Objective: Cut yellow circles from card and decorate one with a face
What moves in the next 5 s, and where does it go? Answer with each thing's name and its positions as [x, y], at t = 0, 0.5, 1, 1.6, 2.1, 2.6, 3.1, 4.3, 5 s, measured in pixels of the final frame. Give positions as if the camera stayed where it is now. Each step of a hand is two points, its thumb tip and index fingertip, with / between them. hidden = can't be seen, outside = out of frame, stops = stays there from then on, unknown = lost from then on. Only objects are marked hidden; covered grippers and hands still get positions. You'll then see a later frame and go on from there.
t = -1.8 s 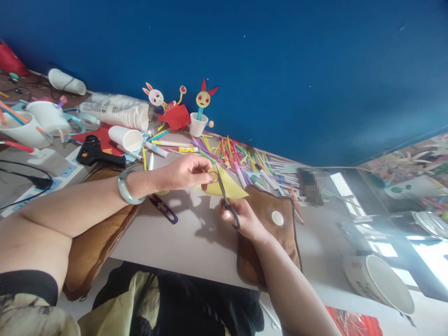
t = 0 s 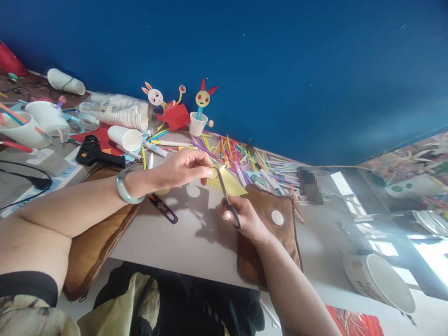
yellow card sheet with holes: [225, 183] [224, 182] [221, 184] [216, 186] stops

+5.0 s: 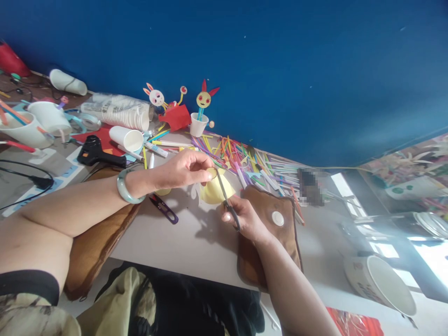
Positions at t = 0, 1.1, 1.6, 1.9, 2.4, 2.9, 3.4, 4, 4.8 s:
yellow card sheet with holes: [215, 189] [216, 189] [215, 190] [215, 190] [217, 188] [219, 186] [214, 176] [219, 163] [214, 173]
small yellow card circle: [211, 173] [211, 174] [211, 175] [210, 175] [210, 175] [209, 175] [213, 158] [198, 143] hidden
left hand: [214, 175]/[208, 182] [214, 173]/[206, 181] [212, 176]/[206, 182] [213, 175]/[206, 182] [211, 175]/[206, 183] [211, 175]/[204, 182] [212, 156]/[209, 166] [202, 143]/[208, 145] [201, 167]/[198, 175]
right hand: [221, 216]/[232, 217] [220, 215]/[229, 216] [219, 216]/[230, 217] [219, 215]/[231, 216] [219, 215]/[233, 217] [218, 215]/[233, 217] [219, 198]/[234, 206] [218, 197]/[233, 204] [219, 203]/[227, 203]

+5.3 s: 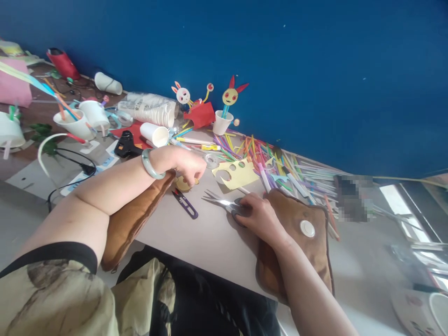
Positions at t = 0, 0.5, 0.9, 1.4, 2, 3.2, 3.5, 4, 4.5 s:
white bowl: [424, 314] [424, 314] [424, 314] [424, 314] [424, 314] [424, 314] [424, 314] outside outside
right hand: [238, 212]/[242, 209] [241, 214]/[247, 211] [222, 211]/[226, 210] [193, 181]/[198, 187] [178, 182]/[184, 188] [364, 279]/[378, 289] outside [431, 313]/outside [428, 313]/outside

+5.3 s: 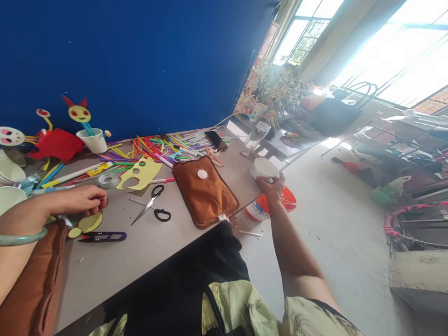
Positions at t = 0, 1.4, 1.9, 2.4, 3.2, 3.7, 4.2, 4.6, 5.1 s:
white bowl: [265, 171] [263, 170] [262, 171] [260, 171] [264, 169] [260, 168] [255, 167] stops
right hand: [258, 178]/[277, 171] [277, 166]/[274, 167] [270, 174]/[273, 175] [270, 174]/[271, 175] [274, 173]/[276, 173] unknown

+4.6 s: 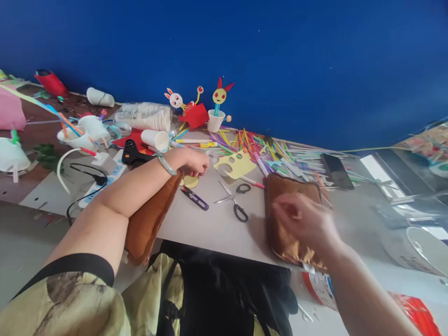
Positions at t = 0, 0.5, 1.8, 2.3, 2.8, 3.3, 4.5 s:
right hand: [277, 206]/[276, 206] [197, 217]/[193, 196] [207, 204]/[206, 204] [207, 202]/[207, 204] [205, 204]/[205, 204] [203, 206]/[204, 204] [222, 191]/[218, 190]

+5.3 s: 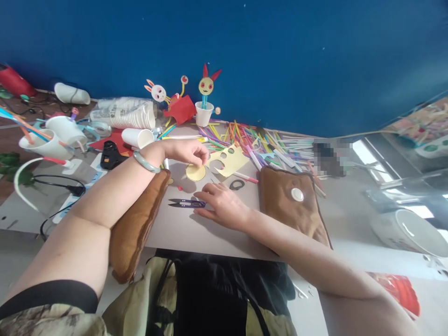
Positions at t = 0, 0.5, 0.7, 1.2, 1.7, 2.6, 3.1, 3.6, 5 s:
large yellow card circle: [195, 172] [187, 178] [187, 179] [183, 182] stops
left hand: [199, 166]/[201, 167] [190, 171]/[193, 174] [189, 173]/[193, 176] [185, 176]/[189, 177] [185, 175]/[189, 177] [183, 174]/[189, 177] [182, 174]/[187, 176] [193, 169]/[194, 169] [163, 203]/[165, 203]
right hand: [196, 210]/[196, 197] [189, 217]/[193, 199] [189, 218]/[192, 198] [191, 216]/[194, 199] [197, 212]/[196, 201] [237, 207]/[234, 202] [230, 213]/[228, 208] [237, 207]/[236, 201] unknown

